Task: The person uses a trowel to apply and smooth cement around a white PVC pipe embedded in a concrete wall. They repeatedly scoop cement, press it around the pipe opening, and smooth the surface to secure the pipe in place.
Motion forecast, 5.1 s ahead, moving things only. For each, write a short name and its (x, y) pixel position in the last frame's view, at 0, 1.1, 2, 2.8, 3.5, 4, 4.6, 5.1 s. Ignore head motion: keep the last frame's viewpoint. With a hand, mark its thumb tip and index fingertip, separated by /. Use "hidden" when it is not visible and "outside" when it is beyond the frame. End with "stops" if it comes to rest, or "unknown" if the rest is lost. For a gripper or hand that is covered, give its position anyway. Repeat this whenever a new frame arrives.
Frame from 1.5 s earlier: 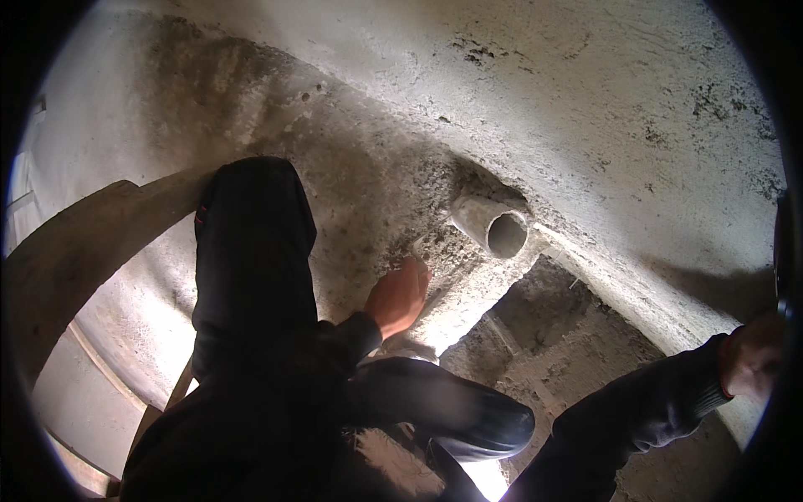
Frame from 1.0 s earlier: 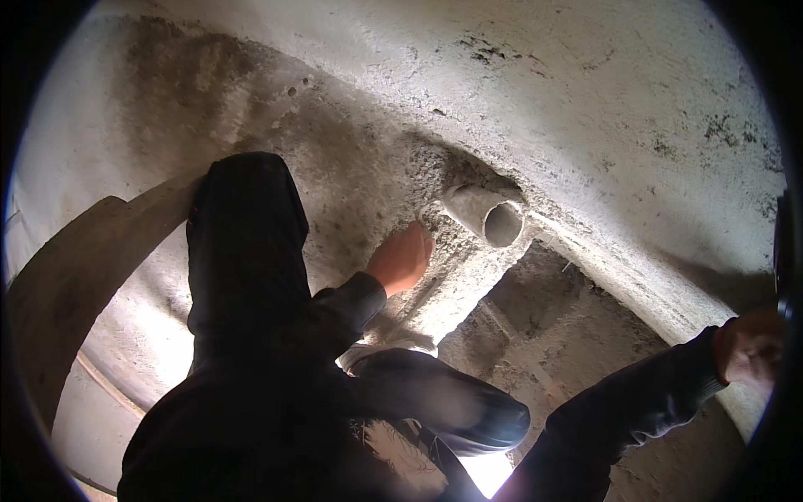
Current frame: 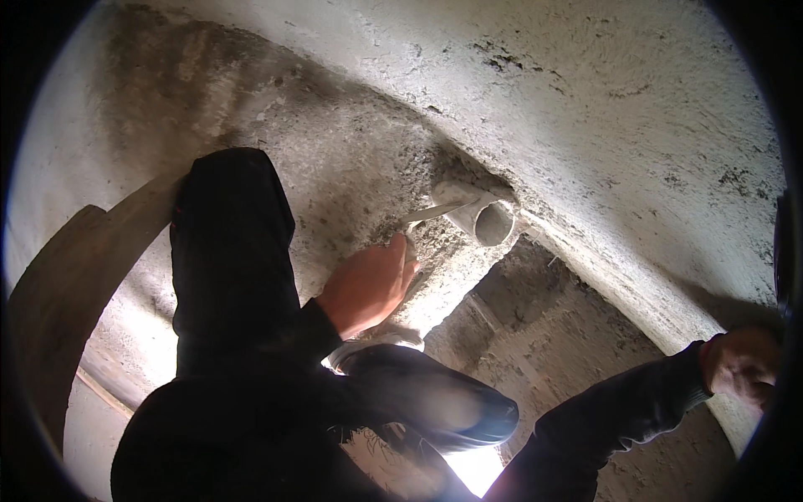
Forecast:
metal pointed trowel: (424, 215) (430, 212) (421, 222) (451, 239) (415, 220) (413, 224) (441, 243) (429, 221)
left hand: (415, 269)/(395, 253) (401, 258)/(394, 239) (405, 273)/(395, 252) (433, 285)/(424, 267) (413, 271)/(399, 256) (422, 271)/(406, 259) (456, 273)/(441, 271) (443, 259)/(431, 251)

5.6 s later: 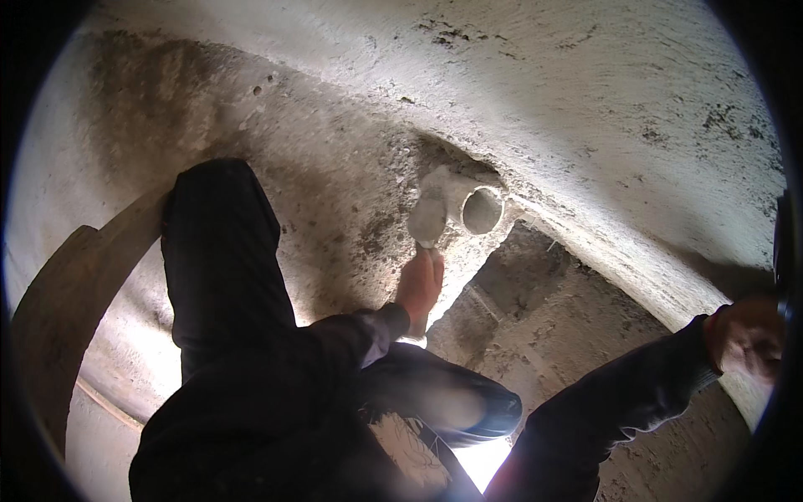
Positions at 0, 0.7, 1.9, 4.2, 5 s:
metal pointed trowel: (427, 221) (434, 222) (407, 203) (411, 241) (442, 229)
left hand: (441, 257)/(429, 252) (441, 267)/(428, 250) (410, 236)/(403, 250) (419, 264)/(420, 289) (428, 284)/(421, 273)

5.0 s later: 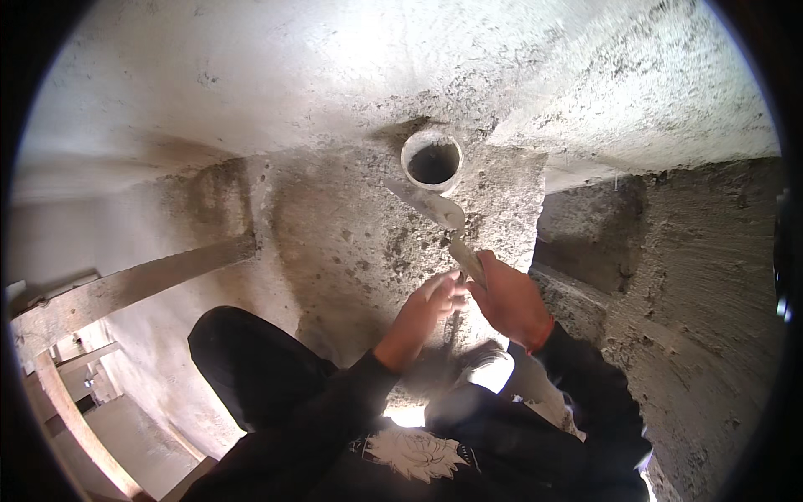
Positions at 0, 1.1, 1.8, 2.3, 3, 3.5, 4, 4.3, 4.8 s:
metal pointed trowel: (439, 211) (496, 221) (450, 214) (454, 219) (477, 202) (458, 222) (463, 208) (467, 209) (496, 202)
left hand: (447, 275)/(458, 274) (404, 227)/(386, 177) (412, 177)/(374, 134) (415, 182)/(376, 136) (425, 183)/(380, 137) stops
right hand: (470, 285)/(482, 263) (478, 302)/(488, 279) (424, 290)/(441, 274) (432, 284)/(448, 272) (470, 284)/(482, 262) (460, 295)/(472, 270) (464, 283)/(482, 257) (460, 278)/(482, 256) (526, 256)/(533, 245)

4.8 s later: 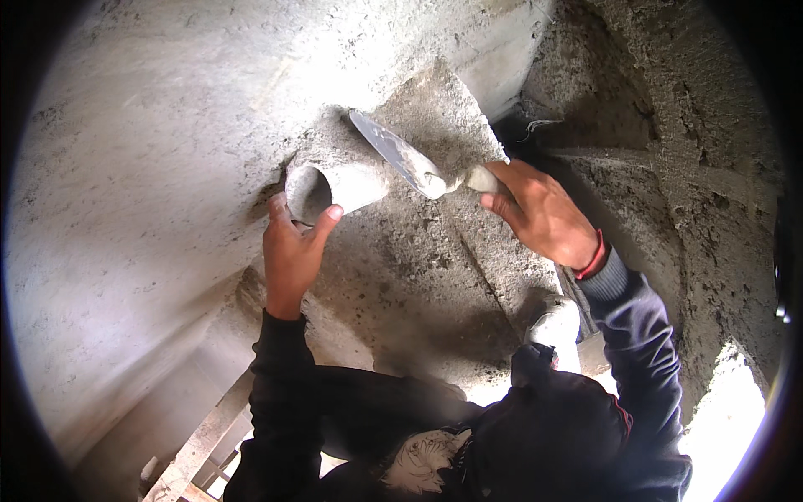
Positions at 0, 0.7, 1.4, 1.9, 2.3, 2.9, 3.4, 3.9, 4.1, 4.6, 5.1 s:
metal pointed trowel: (412, 167) (418, 197) (406, 205) (396, 195) (411, 171) (411, 185) (408, 188) (410, 187) (410, 184) (403, 184) (368, 179)
left hand: (339, 209)/(286, 199) (340, 206)/(291, 189) (340, 206)/(289, 196) (337, 206)/(286, 191) (339, 207)/(291, 195) (333, 208)/(283, 194) (340, 204)/(302, 187) (336, 206)/(291, 179) (336, 209)/(294, 184) (342, 213)/(291, 192) (330, 211)/(286, 187)
right hand: (489, 196)/(494, 174) (470, 213)/(486, 188) (460, 228)/(476, 213) (453, 200)/(476, 186) (469, 185)/(490, 173) (465, 179)/(479, 155) (455, 195)/(467, 166) (477, 179)/(478, 149) (480, 174)/(481, 148) (466, 178)/(469, 153) (440, 229)/(449, 195)

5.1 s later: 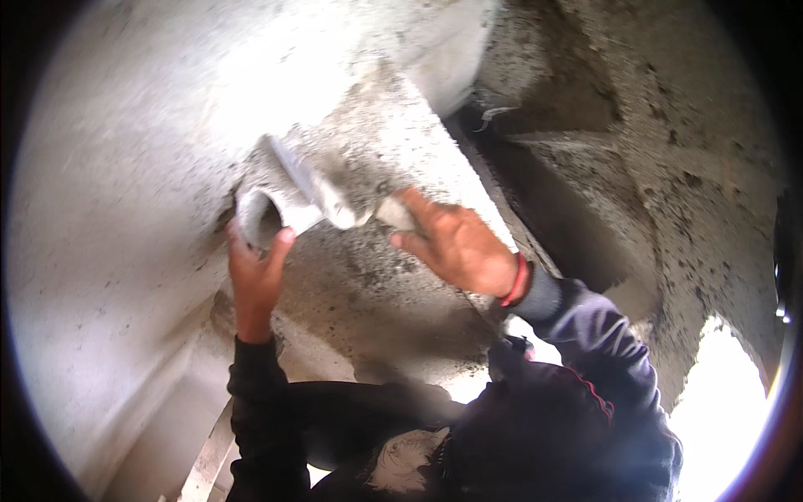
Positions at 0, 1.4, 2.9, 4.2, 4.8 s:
metal pointed trowel: (321, 195) (407, 158) (392, 242) (431, 246) (483, 238)
left hand: (288, 231)/(243, 209) (302, 218)/(244, 203) (291, 214)/(254, 193) (247, 226)/(213, 204) (243, 224)/(218, 196)
right hand: (399, 238)/(406, 200) (450, 237)/(447, 197) (422, 285)/(433, 259) (488, 299)/(478, 267) (534, 314)/(532, 272)

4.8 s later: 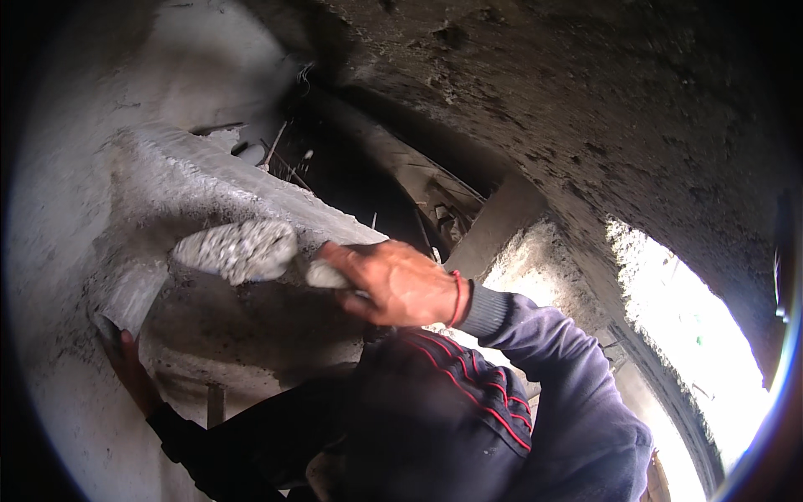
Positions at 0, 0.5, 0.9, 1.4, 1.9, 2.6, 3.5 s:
metal pointed trowel: (251, 252) (353, 152) (280, 127) (222, 337) (193, 332) (217, 324) (219, 306)
left hand: (119, 330)/(99, 313) (120, 329)/(101, 318) (126, 336)/(100, 328) (129, 322)/(108, 317) (131, 316)/(112, 307) (137, 313)/(115, 311) (141, 304)/(113, 303)
right hand: (350, 295)/(327, 252) (389, 202)/(381, 170) (339, 218)/(338, 172) (262, 352)/(244, 341) (234, 336)/(229, 320) (237, 332)/(234, 322) (257, 324)/(248, 308)

